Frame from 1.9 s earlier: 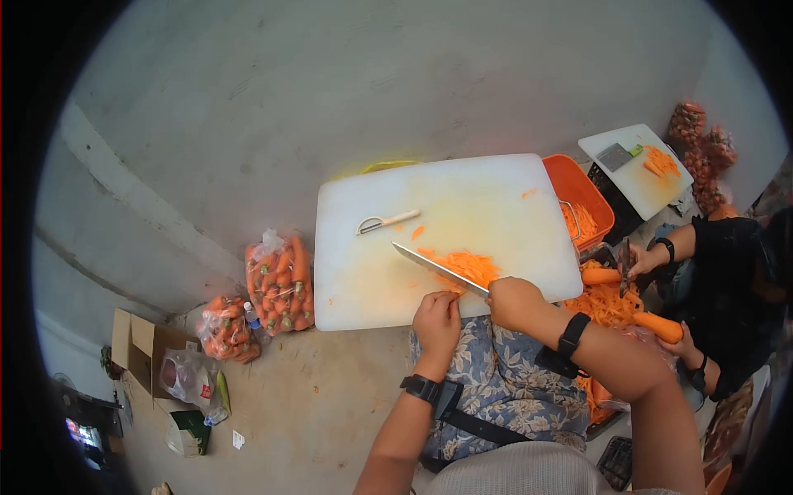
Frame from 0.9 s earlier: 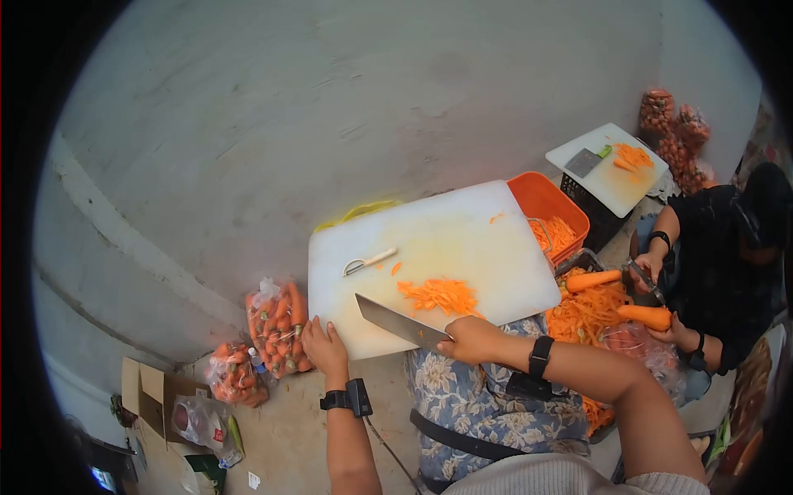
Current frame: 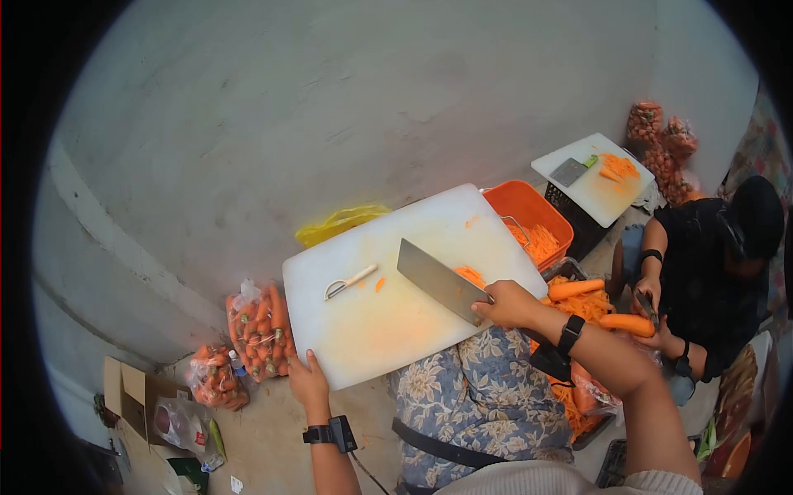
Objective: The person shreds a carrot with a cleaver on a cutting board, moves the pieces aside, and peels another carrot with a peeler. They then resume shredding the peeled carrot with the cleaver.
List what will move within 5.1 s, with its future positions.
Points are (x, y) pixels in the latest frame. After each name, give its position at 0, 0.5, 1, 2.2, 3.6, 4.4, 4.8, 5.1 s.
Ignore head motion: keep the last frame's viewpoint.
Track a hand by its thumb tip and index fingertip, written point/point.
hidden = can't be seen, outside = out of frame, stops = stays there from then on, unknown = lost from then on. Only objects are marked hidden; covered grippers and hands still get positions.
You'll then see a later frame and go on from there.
steel cleaver with wooden handle: (442, 281) (440, 295) (475, 242) (450, 263) (416, 299) stops
large whole carrot: (576, 288) (576, 288) (576, 288) (576, 288) (576, 288) (575, 287) (564, 306) (565, 316)
pile of shredded carrot: (468, 276) (459, 276) (518, 230) hidden hidden hidden hidden hidden
left hand: (311, 352)/(296, 357) (354, 335)/(335, 325) stops
right hand: (473, 309)/(489, 312) (480, 312)/(496, 308) (506, 261)/(519, 255) (479, 284)/(485, 283) (494, 308)/(495, 290) (557, 300)/(559, 281) (566, 311)/(570, 300) (564, 330)/(574, 317)

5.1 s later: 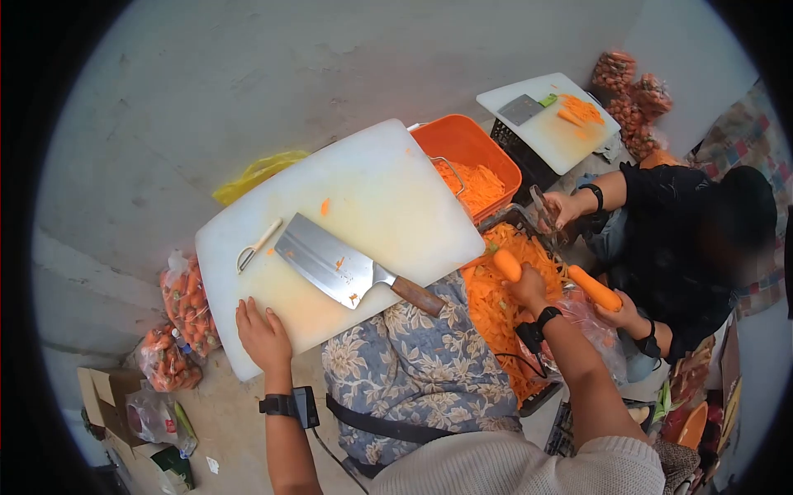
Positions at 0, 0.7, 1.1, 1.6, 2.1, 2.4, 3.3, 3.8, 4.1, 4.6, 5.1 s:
white Y-shaped peeler: (258, 245) (258, 245) (258, 245) (258, 245) (284, 239) (472, 338) (530, 258) (494, 340) (503, 325) (531, 276) (498, 330)
large whole carrot: (511, 269) (452, 368) (320, 352) (282, 373) (296, 372) (410, 336) (481, 318) (491, 321) (492, 324) stops
left hand: (266, 312)/(249, 299) (436, 378)/(441, 339) (332, 385)/(335, 345) (271, 400)/(303, 373) (284, 395)/(320, 366) (383, 345)/(422, 340) (462, 315)/(492, 321) (468, 316)/(496, 333) stops
right hand: (510, 285)/(521, 271) (479, 352)/(457, 341) (350, 314)/(326, 270) (278, 260)/(258, 237) (290, 262)/(293, 246) (477, 350)/(482, 330) (534, 269)/(536, 263) (494, 348)/(510, 349) (503, 333)/(517, 336) (534, 280)/(542, 292) (499, 338)/(511, 341)

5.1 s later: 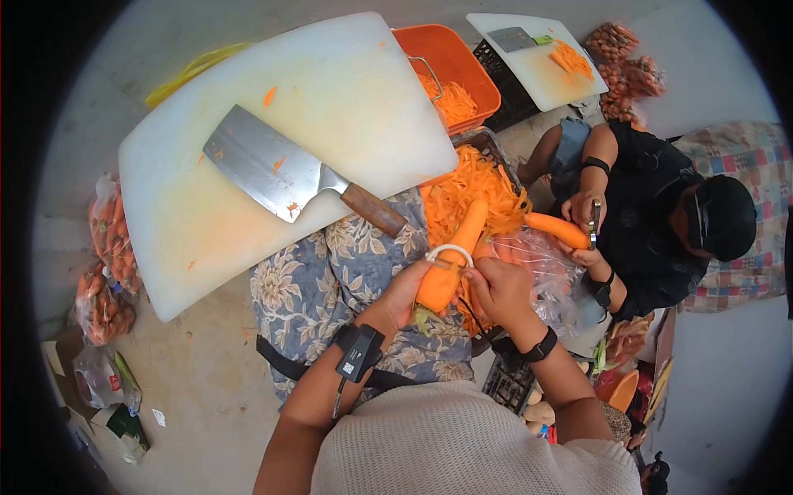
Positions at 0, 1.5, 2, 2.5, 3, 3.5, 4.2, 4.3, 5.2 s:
white Y-shaped peeler: (465, 262) (511, 213) (498, 225) (475, 252) (468, 270) (478, 254) (518, 217) (507, 231) (535, 215)
left hand: (431, 246)/(458, 269) (430, 250)/(458, 277) (425, 248)/(456, 271) (434, 252)/(458, 262) (432, 250)/(453, 247) (426, 246)/(452, 247) (461, 303)/(455, 252) (460, 297)/(453, 251) (458, 295)/(458, 267)
right hand: (464, 272)/(477, 276) (516, 221)/(513, 235) (498, 236)/(502, 248) (474, 265)/(485, 267) (469, 284)/(481, 282) (479, 268)/(487, 269) (515, 228)/(518, 235) (514, 241)/(515, 247) (521, 228)/(521, 239)

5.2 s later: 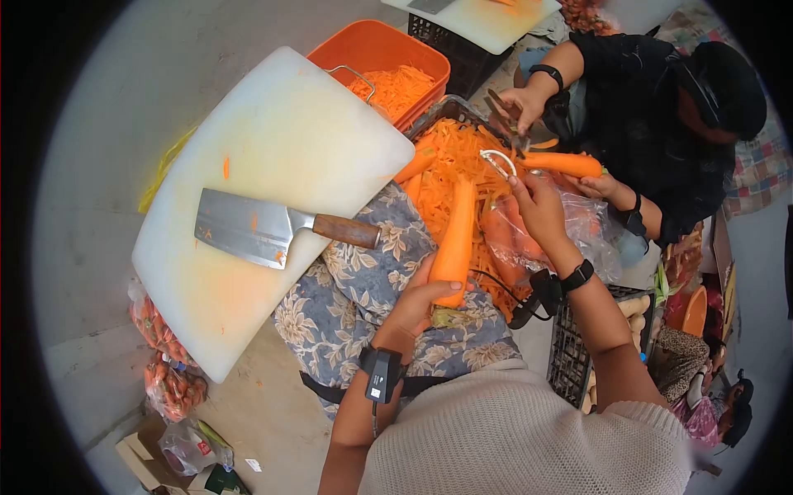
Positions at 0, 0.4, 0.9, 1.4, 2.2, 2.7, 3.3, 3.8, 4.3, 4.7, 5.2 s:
white Y-shaped peeler: (507, 171) (465, 246) (458, 266) (460, 282) (517, 174) (496, 173) (488, 192) (493, 189) (512, 170) (487, 183) (491, 182)
large whole carrot: (455, 245) (451, 245) (449, 244) (453, 246) (453, 253) (449, 253) (438, 246) (442, 247) (446, 252) stops
left hand: (457, 282)/(456, 250) (418, 248)/(452, 254) (417, 246)/(453, 258) (421, 244)/(445, 239) (427, 249)/(452, 242) (420, 247)/(456, 254) (410, 245)/(453, 251) (414, 246)/(455, 260) (422, 248)/(457, 253) (420, 248)/(458, 261) (411, 248)/(454, 264)
right hand: (508, 186)/(516, 197) (470, 257)/(480, 256) (465, 271)/(478, 268) (468, 289)/(484, 280) (516, 185)/(522, 197) (498, 186)/(509, 194) (490, 206)/(497, 210) (497, 202)/(506, 214) (514, 185)/(518, 197) (487, 204)/(502, 208) (495, 189)/(505, 202)

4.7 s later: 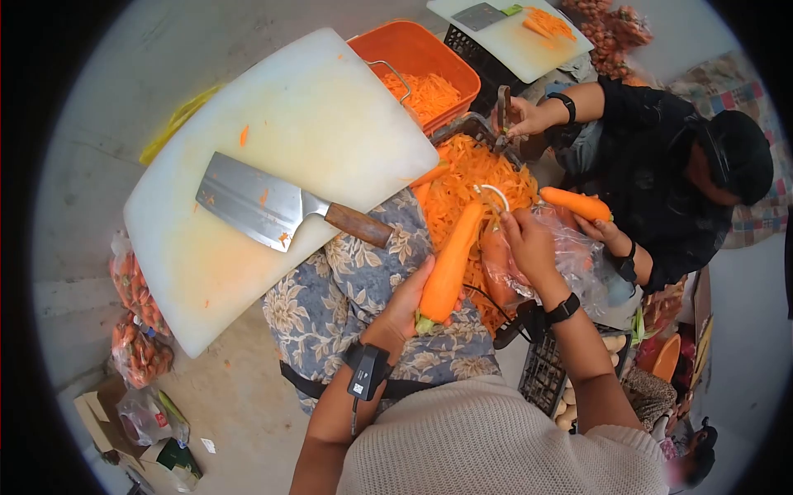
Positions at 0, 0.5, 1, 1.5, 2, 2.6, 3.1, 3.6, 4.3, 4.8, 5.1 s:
white Y-shaped peeler: (501, 204) (503, 204) (500, 207) (488, 223) (480, 235) (529, 188) (514, 190) (496, 211) (526, 203) (512, 206) (481, 268)
large whole carrot: (450, 265) (448, 266) (453, 264) (446, 271) (446, 270) (448, 270) (448, 271) (445, 267) (445, 261) (461, 263) (473, 249)
left hand: (426, 255)/(460, 274) (418, 254)/(456, 277) (423, 255)/(457, 272) (423, 254)/(459, 272) (424, 257)/(457, 269) (426, 261)/(458, 279) (423, 256)/(457, 278) (422, 257)/(457, 274) (425, 256)/(459, 268) (470, 301)/(461, 255) (473, 309)/(462, 257)
right hand: (498, 225)/(509, 231) (506, 212)/(512, 226) (502, 216)/(510, 229) (487, 237)/(496, 247) (481, 247)/(493, 256) (522, 204)/(524, 221) (511, 205)/(515, 222) (498, 229)/(505, 240) (526, 216)/(526, 229) (514, 217)/(514, 224) (487, 280)/(492, 274)

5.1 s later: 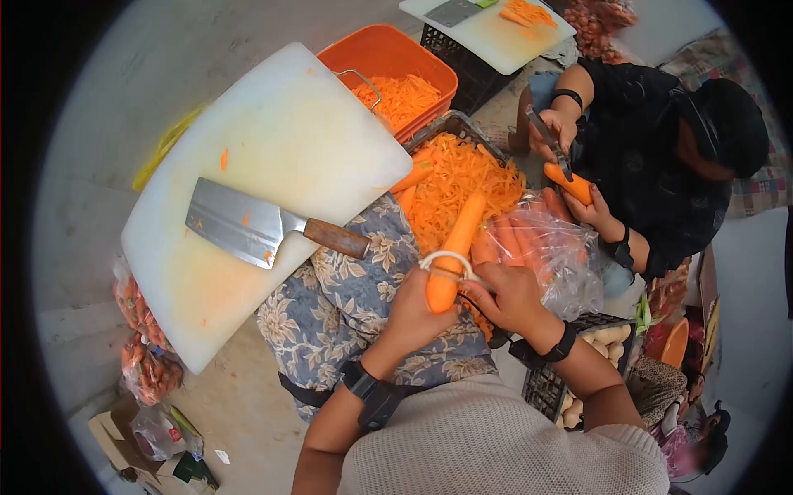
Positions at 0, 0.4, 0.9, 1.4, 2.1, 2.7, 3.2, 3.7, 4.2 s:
white Y-shaped peeler: (462, 271) (449, 277) (499, 210) (518, 200) (463, 271) (455, 262) (476, 232) (494, 223) (510, 220)
large whole carrot: (455, 252) (446, 257) (454, 268) (476, 278) (440, 252) (434, 268) (431, 273) (442, 285) (429, 279)
left hand: (458, 312)/(445, 261) (440, 307)/(420, 262) (446, 316)/(431, 269) (456, 274)/(452, 284) (448, 304)/(428, 270) (440, 318)/(429, 285) (440, 321)/(427, 288) (439, 332)/(430, 298) (427, 327)/(417, 290)
right hand: (468, 283)/(475, 277) (464, 280)/(475, 279) (479, 237)/(477, 240) (503, 234)/(486, 234) (463, 287)/(470, 274) (462, 272)/(472, 263) (472, 251)/(482, 249) (496, 236)/(501, 242) (506, 239)/(513, 246)

